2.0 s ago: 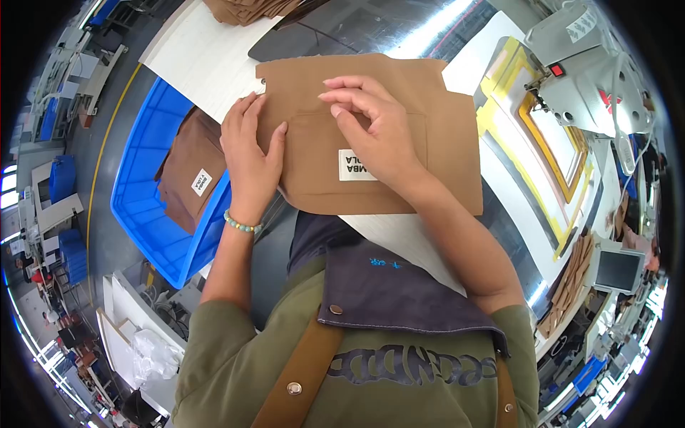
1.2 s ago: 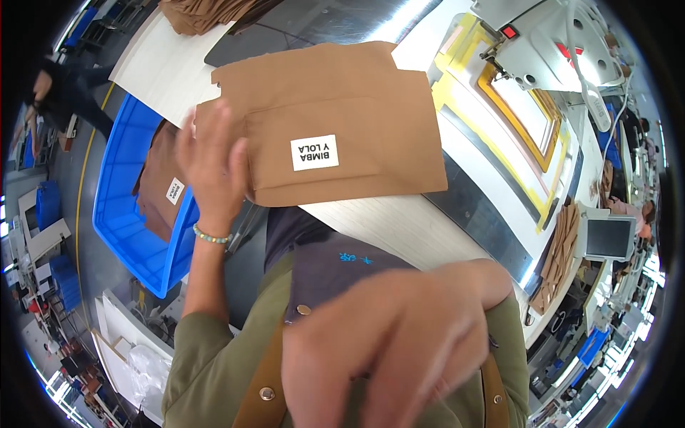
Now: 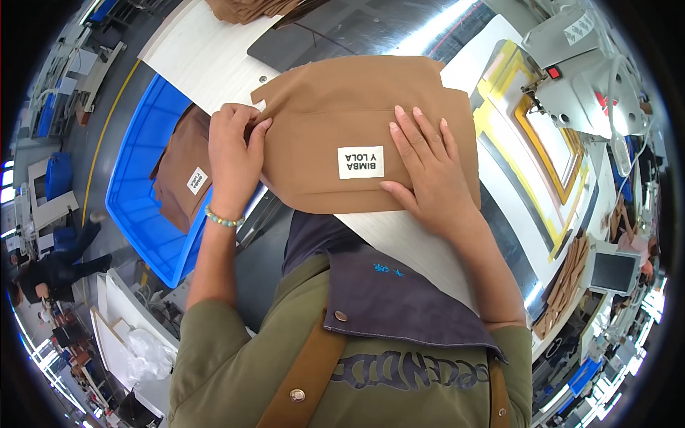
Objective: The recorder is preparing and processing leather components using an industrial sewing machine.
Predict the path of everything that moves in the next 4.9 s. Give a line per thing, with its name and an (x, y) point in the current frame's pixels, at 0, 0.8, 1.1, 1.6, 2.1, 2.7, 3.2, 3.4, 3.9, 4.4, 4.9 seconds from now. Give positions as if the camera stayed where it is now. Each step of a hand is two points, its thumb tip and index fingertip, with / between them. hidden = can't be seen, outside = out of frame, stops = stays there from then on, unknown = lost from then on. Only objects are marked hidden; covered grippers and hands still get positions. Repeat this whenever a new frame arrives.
brown fabric panel with white label: (362, 133) (385, 153) (387, 154) (392, 156) (396, 155) (401, 155) (416, 159) stops
left hand: (266, 121)/(254, 117) (326, 166)/(304, 131) (325, 167)/(298, 134) (333, 173)/(304, 140) (345, 166)/(314, 137) (349, 166)/(324, 136) (365, 171)/(337, 138) (362, 169)/(333, 131) (365, 170)/(340, 134) (365, 171)/(338, 138) (369, 161)/(345, 138)
right hand: (385, 184)/(396, 128) (337, 159)/(333, 155) (338, 162)/(336, 158) (336, 162)/(337, 160) (355, 164)/(351, 159) (364, 163)/(356, 156) (377, 173)/(378, 172) (379, 169)/(377, 169) (382, 173)/(379, 172) (380, 172)/(379, 174) (380, 160)/(374, 156)

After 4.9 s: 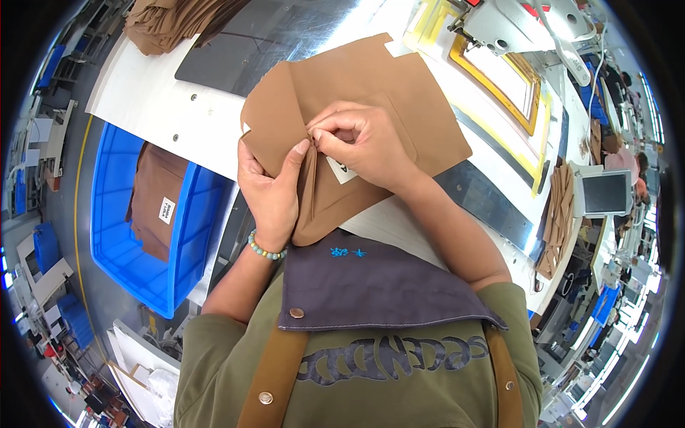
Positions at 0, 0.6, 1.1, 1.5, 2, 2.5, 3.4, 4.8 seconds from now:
brown fabric panel with white label: (348, 123) (353, 121) (353, 119) (355, 118) (365, 119) (390, 119) (416, 139) (424, 143)
thread snips on a cord: (537, 282) (537, 282) (537, 282) (537, 282) (537, 282) (537, 282) (549, 264) (414, 175)
left hand: (304, 141)/(276, 127) (299, 135)/(278, 125) (294, 139)/(265, 117) (296, 137)/(269, 115) (293, 132)/(276, 114) (320, 115)/(315, 109) (377, 154)/(371, 141) (400, 156)/(387, 139)
right hand: (318, 137)/(311, 135) (312, 140)/(306, 133) (311, 137)/(305, 130) (315, 133)/(308, 126) (317, 132)/(308, 122) (552, 199)/(559, 188) (544, 263)/(533, 259) (420, 189)/(428, 161)

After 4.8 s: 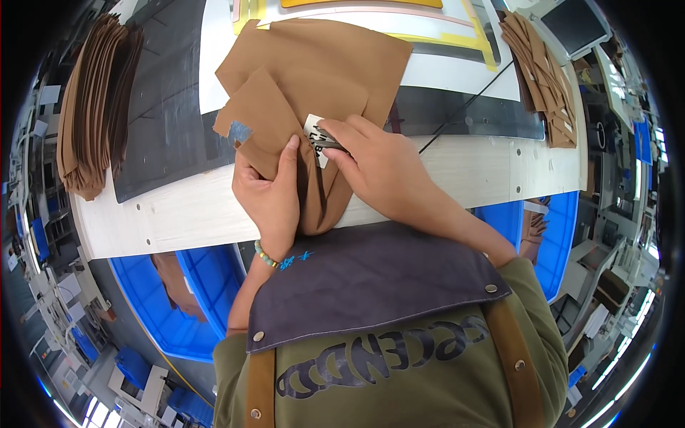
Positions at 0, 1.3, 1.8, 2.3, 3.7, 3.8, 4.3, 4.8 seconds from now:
brown fabric panel with white label: (310, 107) (318, 100) (315, 94) (309, 96) (310, 97) (312, 97) (300, 112) (280, 132)
thread snips on a cord: (330, 140) (324, 134) (318, 139) (316, 137) (316, 138) (318, 136) (321, 153) (239, 130)
left hand: (293, 138)/(274, 132) (317, 148)/(305, 141) (300, 161)/(306, 142) (293, 150)/(293, 144) (286, 149)/(291, 147) (282, 153)/(286, 147) (239, 172)/(252, 150) (246, 169)/(240, 157)
right hand: (332, 155)/(324, 121) (341, 155)/(333, 114) (335, 153)/(325, 108) (322, 147)/(323, 111) (327, 150)/(326, 119) (323, 151)/(325, 125) (304, 166)/(302, 134) (248, 134)/(256, 124)

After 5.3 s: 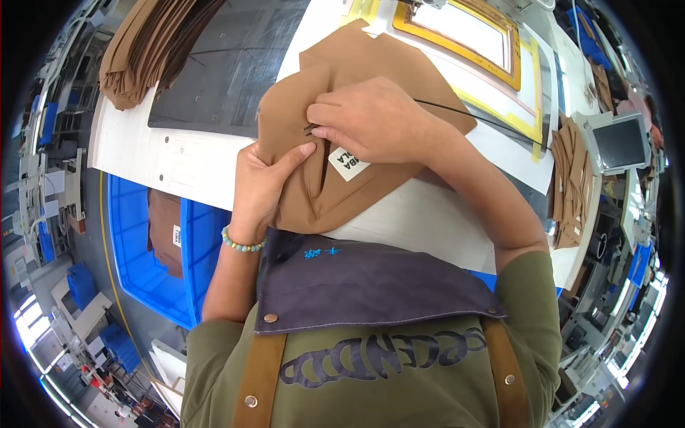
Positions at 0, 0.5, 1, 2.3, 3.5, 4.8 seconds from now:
brown fabric panel with white label: (348, 124) (354, 123) (345, 98) (410, 114) (404, 119) (397, 128)
thread snips on a cord: (312, 128) (320, 131) (330, 109) (404, 141) (406, 152) (399, 165)
left hand: (311, 147)/(308, 135) (314, 147)/(312, 137) (303, 113)/(300, 108) (384, 135)/(379, 130) (375, 146)/(369, 135) (341, 147)/(342, 136)
right hand: (319, 135)/(332, 127) (327, 135)/(336, 128) (326, 123)/(323, 116) (396, 141)/(380, 124) (398, 147)/(390, 146) (374, 155)/(367, 143)

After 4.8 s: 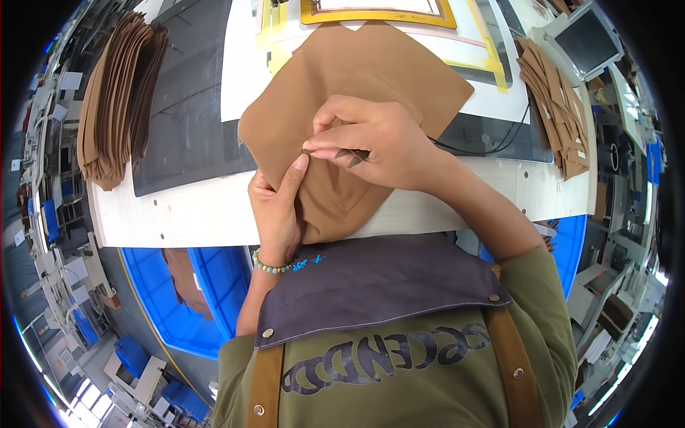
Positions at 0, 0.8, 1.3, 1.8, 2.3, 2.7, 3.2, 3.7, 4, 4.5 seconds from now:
brown fabric panel with white label: (345, 118) (344, 120) (348, 121) (348, 120) (344, 118) (345, 119) (372, 106) (390, 110) stops
thread snips on a cord: (353, 155) (345, 161) (344, 127) (332, 106) (312, 149) (313, 151) (389, 153) stops
left hand: (298, 158)/(297, 147) (306, 160)/(303, 152) (305, 160)/(304, 153) (291, 158)/(296, 150) (300, 158)/(300, 154) (302, 160)/(301, 155) (358, 141)/(348, 134) (371, 148)/(360, 147) (363, 149)/(361, 138) (364, 147)/(361, 139)
right hand: (326, 154)/(314, 146) (324, 155)/(317, 151) (323, 141)/(315, 135) (332, 119)/(326, 96) (319, 162)/(332, 152) (321, 163)/(332, 154) (380, 157)/(372, 135) (384, 164)/(367, 141) stops

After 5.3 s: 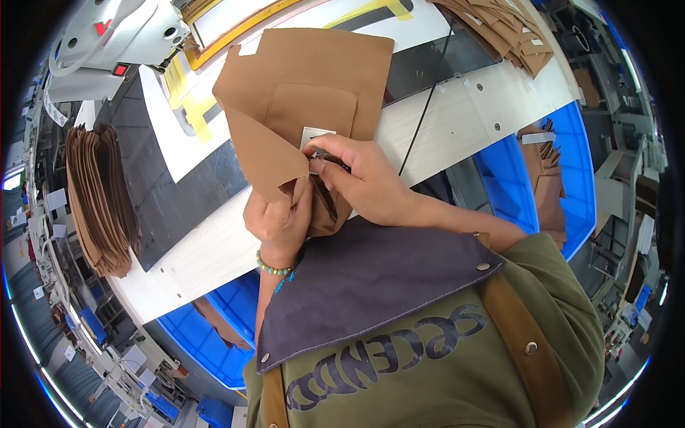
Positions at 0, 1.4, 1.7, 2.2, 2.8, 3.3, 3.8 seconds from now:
brown fabric panel with white label: (303, 112) (305, 121) (303, 121) (308, 122) (304, 126) (306, 126) (271, 142)
thread snips on a cord: (330, 160) hidden (373, 180) (346, 159) (320, 126) (315, 140) (265, 112)
left hand: (302, 172)/(295, 169) (285, 163)/(286, 153) (291, 169)/(278, 160) (294, 173)/(278, 160) (289, 172)/(275, 157) (295, 168)/(281, 158) (216, 199)/(189, 191)
right hand: (316, 165)/(305, 162) (329, 163)/(310, 151) (332, 131)/(318, 145) (319, 158)/(306, 151) (309, 156)/(306, 152) (314, 161)/(313, 155) (257, 124)/(257, 121)

